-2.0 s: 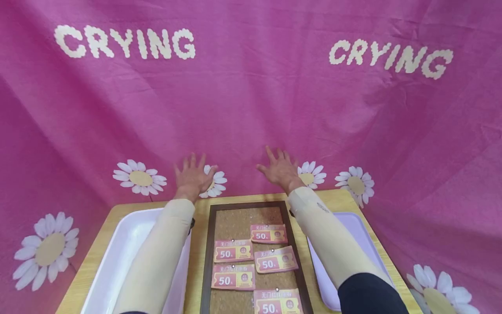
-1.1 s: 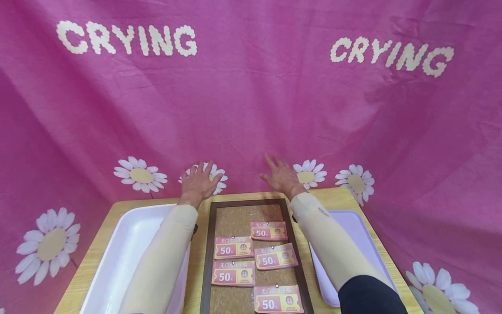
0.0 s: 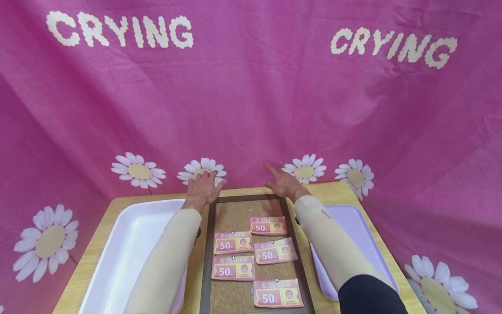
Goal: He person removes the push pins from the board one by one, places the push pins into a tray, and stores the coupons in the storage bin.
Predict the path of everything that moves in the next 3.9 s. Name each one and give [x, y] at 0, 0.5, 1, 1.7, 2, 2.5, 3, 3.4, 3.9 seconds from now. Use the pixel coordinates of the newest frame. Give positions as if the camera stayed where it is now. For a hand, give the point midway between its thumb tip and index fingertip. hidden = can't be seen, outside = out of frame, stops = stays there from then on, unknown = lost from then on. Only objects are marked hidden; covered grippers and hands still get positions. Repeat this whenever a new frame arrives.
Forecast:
left hand: [226, 174] [228, 180] [232, 182] [235, 188] [237, 192] [237, 195] [241, 199] [242, 201] [247, 204]
right hand: [267, 172] [268, 177] [271, 182] [272, 190] [274, 193] [273, 196] [271, 200] [271, 202] [270, 205]

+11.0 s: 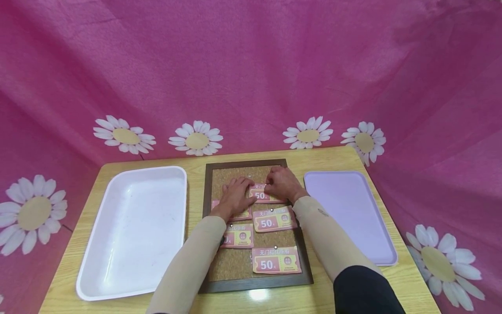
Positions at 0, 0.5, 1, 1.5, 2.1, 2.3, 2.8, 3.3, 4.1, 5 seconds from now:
pink and yellow coupon: [265, 194] [265, 194] [265, 194] [265, 193] [260, 187] [257, 186] [253, 183] [246, 181] [234, 175] [222, 175]
left hand: [259, 189] [258, 188] [259, 189] [259, 191] [251, 184] [248, 182] [245, 178] [241, 176] [230, 169] [217, 167]
right hand: [269, 186] [269, 183] [271, 181] [271, 181] [273, 183] [275, 184] [277, 186] [280, 185] [289, 185] [296, 186]

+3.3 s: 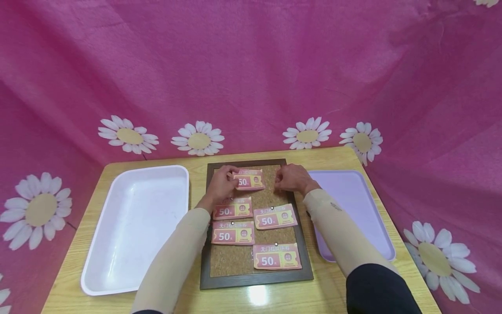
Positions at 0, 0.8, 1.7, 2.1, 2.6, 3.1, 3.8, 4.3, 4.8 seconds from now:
pink and yellow coupon: [247, 180] [236, 174] [224, 174] [221, 174] [214, 175] [201, 177] [185, 181] [171, 189] [161, 196]
small metal push pin: hidden hidden [292, 189] [293, 189] [298, 189] [302, 190] [306, 192] [311, 191] [314, 190]
left hand: [242, 175] [231, 168] [219, 166] [216, 165] [207, 165] [194, 166] [179, 169] [165, 178] [155, 185]
right hand: [280, 184] [289, 184] [296, 185] [298, 185] [301, 183] [305, 183] [309, 186] [312, 185] [314, 184]

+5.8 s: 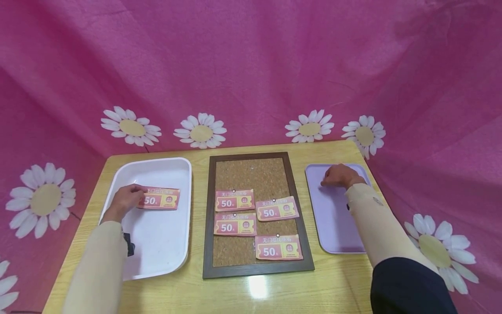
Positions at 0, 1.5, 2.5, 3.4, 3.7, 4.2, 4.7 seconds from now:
left hand: [152, 190] [151, 186] [165, 173] [178, 169] [184, 166] [197, 164] [206, 166]
right hand: [323, 180] [324, 177] [313, 168] [306, 166] [304, 165] [299, 164] [296, 166]

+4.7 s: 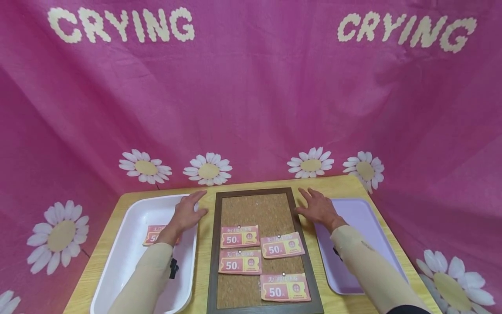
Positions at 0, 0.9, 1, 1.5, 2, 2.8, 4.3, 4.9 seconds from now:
left hand: [212, 198] [225, 204] [227, 205] [230, 208] [233, 207] [240, 213] [238, 232] [238, 233]
right hand: [298, 197] [287, 196] [286, 196] [277, 203] [273, 206] [268, 210] [253, 216] [249, 218]

